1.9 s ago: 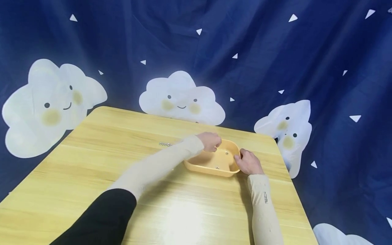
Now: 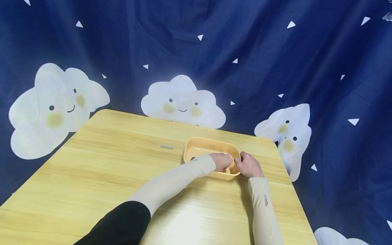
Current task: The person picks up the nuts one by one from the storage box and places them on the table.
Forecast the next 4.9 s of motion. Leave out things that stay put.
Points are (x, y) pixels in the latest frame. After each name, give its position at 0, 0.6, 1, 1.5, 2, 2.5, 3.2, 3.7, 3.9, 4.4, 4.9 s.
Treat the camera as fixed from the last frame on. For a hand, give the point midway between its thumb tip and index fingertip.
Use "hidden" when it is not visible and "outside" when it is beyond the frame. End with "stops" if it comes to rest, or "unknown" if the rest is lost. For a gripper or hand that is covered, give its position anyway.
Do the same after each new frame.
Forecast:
left hand: (223, 171) (220, 171) (219, 170) (217, 170) (211, 168) (202, 164) (193, 158) (188, 151) (188, 148) (167, 141) (156, 143)

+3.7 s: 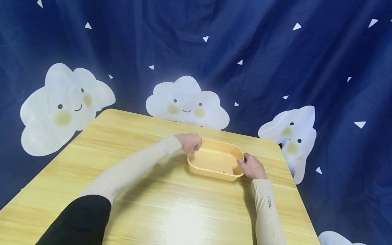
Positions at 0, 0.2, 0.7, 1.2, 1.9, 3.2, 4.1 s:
left hand: (192, 151) (192, 148) (171, 141) (160, 142) (160, 146) stops

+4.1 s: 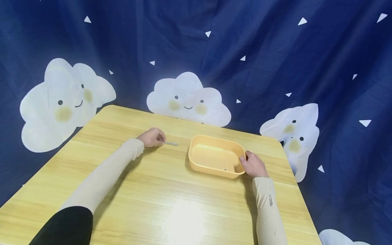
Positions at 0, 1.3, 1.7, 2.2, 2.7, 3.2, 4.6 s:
left hand: (162, 144) (203, 146) (201, 163) (200, 163) (208, 166) (214, 169) (213, 167)

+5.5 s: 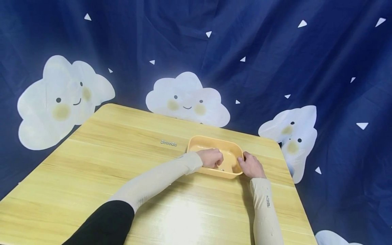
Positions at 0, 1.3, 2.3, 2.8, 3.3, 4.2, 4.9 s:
left hand: (216, 167) (203, 160) (191, 146) (181, 142) (167, 144) (163, 148) (177, 139)

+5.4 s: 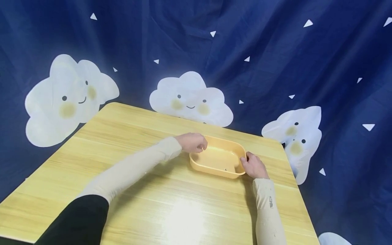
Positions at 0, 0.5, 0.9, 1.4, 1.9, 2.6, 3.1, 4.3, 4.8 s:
left hand: (201, 151) (198, 159) (208, 165) (224, 170) (230, 173) (224, 171) (226, 172) (223, 168) (221, 167)

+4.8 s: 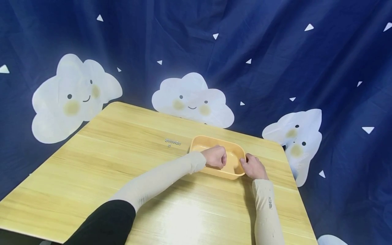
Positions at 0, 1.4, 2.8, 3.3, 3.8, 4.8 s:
small silver hex nut: (223, 165) (221, 161) (216, 157) (206, 150) (201, 147) (181, 140)
left hand: (221, 167) (220, 163) (217, 160) (206, 153) (201, 148) (181, 141)

